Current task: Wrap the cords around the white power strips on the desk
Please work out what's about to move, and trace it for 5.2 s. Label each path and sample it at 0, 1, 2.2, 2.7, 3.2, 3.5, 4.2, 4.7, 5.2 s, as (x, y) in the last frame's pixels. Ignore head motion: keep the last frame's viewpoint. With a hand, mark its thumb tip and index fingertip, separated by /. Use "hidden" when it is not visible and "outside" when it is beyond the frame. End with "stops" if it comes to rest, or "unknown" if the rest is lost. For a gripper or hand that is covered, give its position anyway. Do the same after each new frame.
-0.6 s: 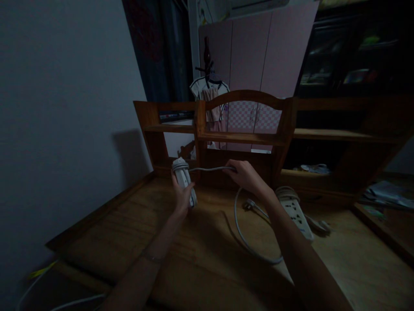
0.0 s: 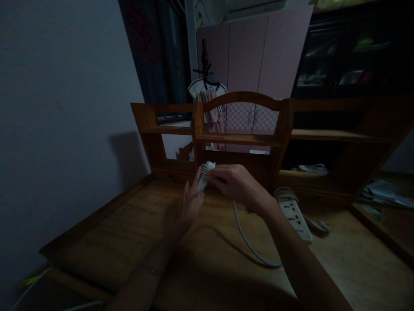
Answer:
white power strip with coiled cord: (203, 180) (222, 191) (206, 187) (206, 187) (206, 187) (201, 186) (195, 182) (211, 191) (219, 202)
left hand: (203, 193)/(200, 176) (216, 195)/(213, 178) (212, 187)/(199, 176) (211, 189)/(199, 176) unknown
right hand: (211, 178)/(206, 183) (229, 172)/(226, 174) (220, 181)/(224, 183) (213, 181)/(226, 183) (215, 177)/(226, 184) (219, 180)/(224, 186) (222, 172)/(228, 174) (222, 172)/(227, 177) (226, 163)/(231, 165)

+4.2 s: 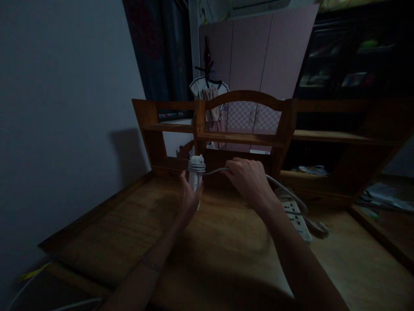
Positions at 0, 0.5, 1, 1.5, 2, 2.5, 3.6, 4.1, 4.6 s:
white power strip with coiled cord: (196, 180) (212, 190) (220, 201) (219, 199) (226, 217) (237, 213) (197, 189) (211, 191) (219, 203)
left hand: (203, 181)/(187, 171) (218, 193)/(209, 177) unknown
right hand: (223, 171)/(229, 173) (224, 171)/(229, 176) (228, 161)/(233, 164) (252, 146)/(253, 149) (221, 177)/(226, 179) (223, 185)/(226, 183) (225, 176)/(233, 179) (221, 182)/(225, 188) (219, 188)/(222, 191)

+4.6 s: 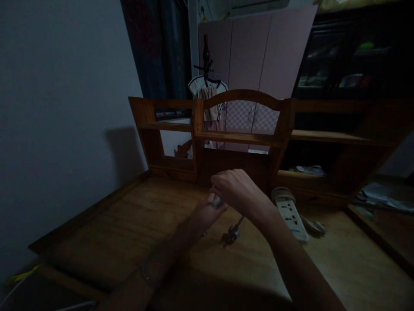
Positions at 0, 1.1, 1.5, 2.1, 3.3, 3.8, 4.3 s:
white power strip with coiled cord: (217, 203) (222, 192) (202, 191) (208, 197) (226, 227) (230, 218) (212, 198)
right hand: (216, 188)/(219, 191) (226, 183)/(228, 188) (223, 185)/(224, 187) (227, 174)/(230, 178) (217, 199)/(218, 197) (227, 192)/(225, 193) (226, 190)/(228, 193)

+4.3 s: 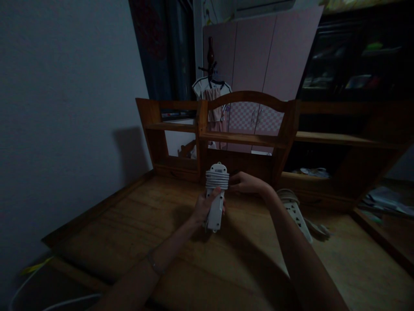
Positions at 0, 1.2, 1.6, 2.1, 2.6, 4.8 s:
white power strip with coiled cord: (216, 198) (215, 202) (214, 204) (209, 199) (250, 221) (261, 237)
left hand: (219, 189)/(222, 195) (216, 188)/(225, 199) (213, 188)/(224, 198) (208, 185)/(218, 195) unknown
right hand: (230, 190)/(231, 193) (224, 199)/(222, 189) (216, 194)/(214, 182) (210, 184)/(217, 171) (245, 222)/(258, 198) (260, 217)/(255, 216)

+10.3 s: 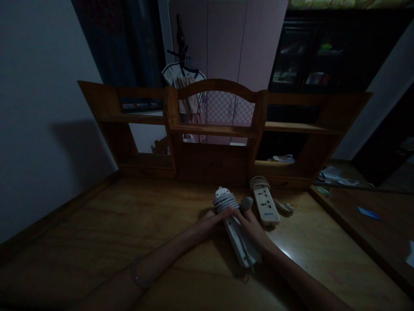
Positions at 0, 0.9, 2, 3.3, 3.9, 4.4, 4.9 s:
left hand: (230, 209)/(234, 211) (231, 209)/(234, 211) (230, 209)/(235, 211) (230, 209)/(234, 211) (230, 209)/(234, 211) (227, 206)/(233, 211) (218, 197)/(233, 206)

